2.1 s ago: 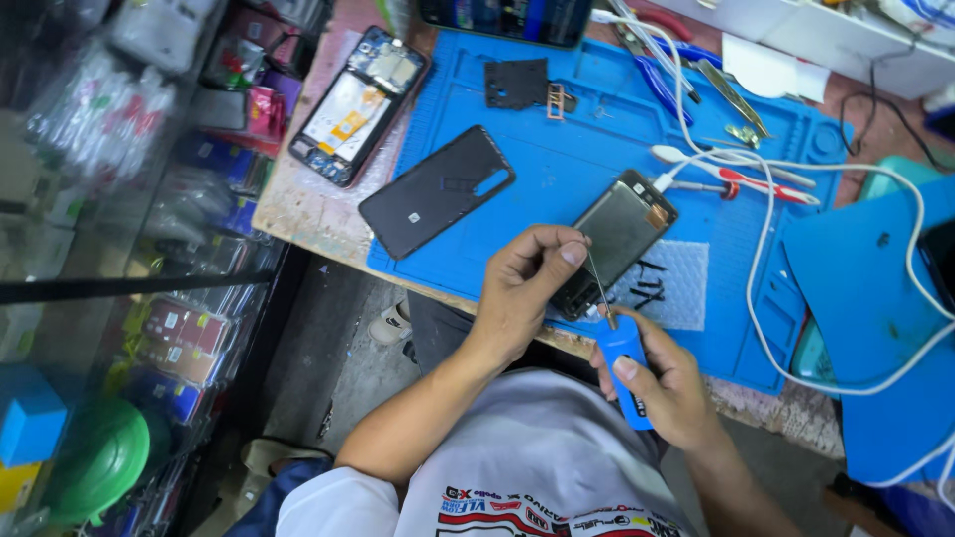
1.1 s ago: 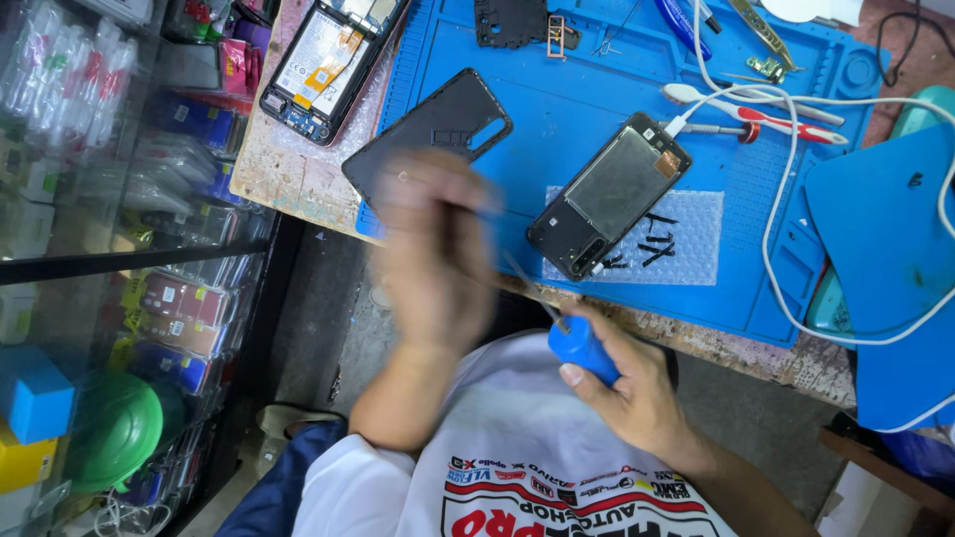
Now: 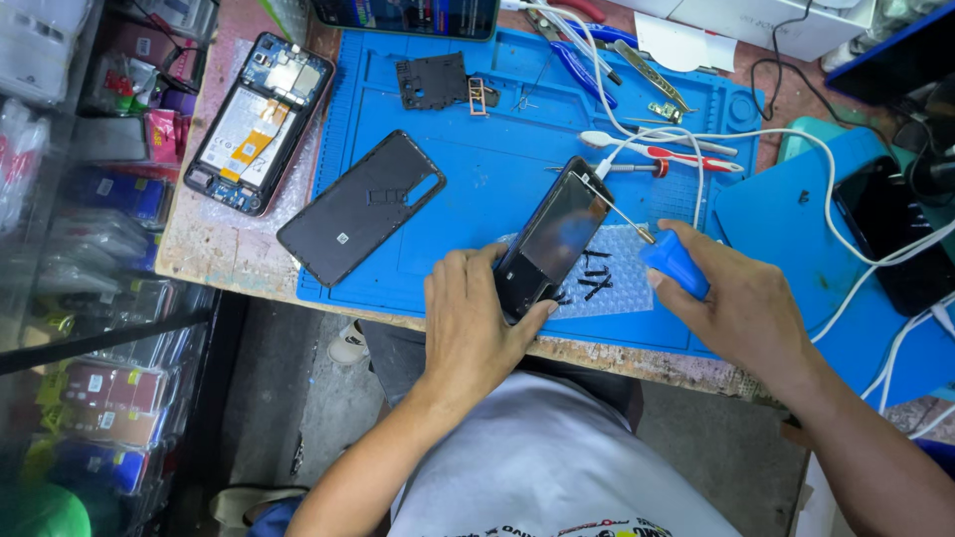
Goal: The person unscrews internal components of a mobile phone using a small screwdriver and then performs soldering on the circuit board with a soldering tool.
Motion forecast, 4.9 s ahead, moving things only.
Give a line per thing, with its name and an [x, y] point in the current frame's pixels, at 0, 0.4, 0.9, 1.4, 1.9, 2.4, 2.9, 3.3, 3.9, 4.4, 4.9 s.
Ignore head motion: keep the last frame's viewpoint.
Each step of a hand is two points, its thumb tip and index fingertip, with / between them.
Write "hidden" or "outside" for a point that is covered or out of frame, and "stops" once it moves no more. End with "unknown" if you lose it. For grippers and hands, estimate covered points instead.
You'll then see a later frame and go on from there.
blue-handled tool with thin metal shaft: [671, 261] [688, 254] [682, 263] [678, 270] [671, 283] [660, 296] [653, 306] [647, 309] [633, 320] [623, 327] [615, 330]
left hand: [548, 309]/[496, 244] [543, 298]/[513, 243] [543, 297]/[521, 246] [544, 296]/[520, 244] [544, 297]/[520, 245] [544, 297]/[520, 245] [544, 297]/[519, 247] [543, 297]/[518, 248] [541, 294]/[511, 246] stops
right hand: [654, 282]/[666, 222] [670, 273]/[683, 215] [665, 281]/[679, 223] [661, 287]/[677, 230] [654, 299]/[669, 242] [643, 315]/[653, 258] [635, 323]/[643, 269] [629, 328]/[637, 272] [615, 337]/[621, 279] [609, 344]/[612, 288] [607, 347]/[607, 290]

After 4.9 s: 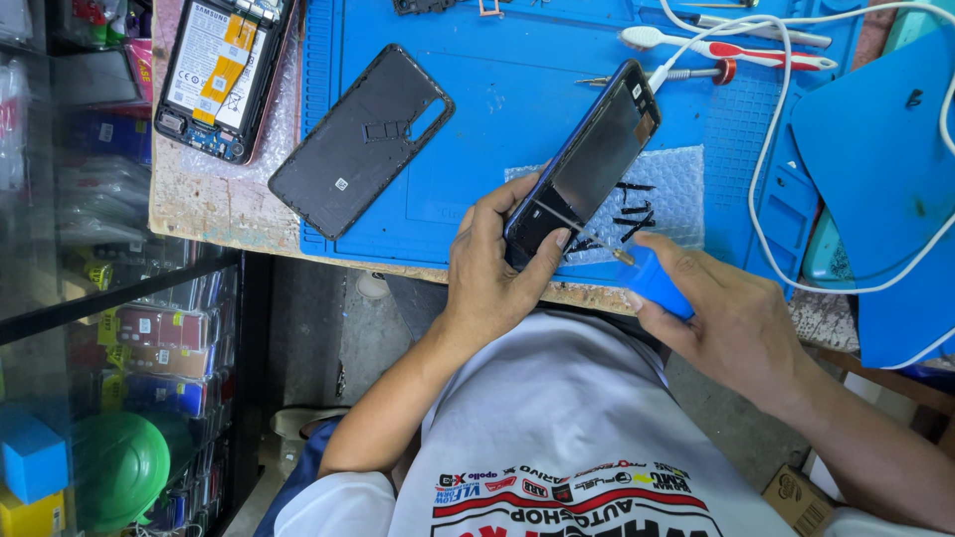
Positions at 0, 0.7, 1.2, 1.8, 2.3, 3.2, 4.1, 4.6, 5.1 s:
blue-handled tool with thin metal shaft: [652, 279] [711, 199] [705, 199] [745, 192] [725, 207] [703, 232] [687, 253] [685, 259] [660, 277]
right hand: [640, 298]/[644, 233] [684, 218]/[710, 156] [682, 215]/[708, 154] [719, 212]/[751, 139] [699, 226]/[728, 158] [679, 250]/[700, 187] [665, 277]/[679, 207] [662, 280]/[676, 213] [654, 297]/[653, 233]

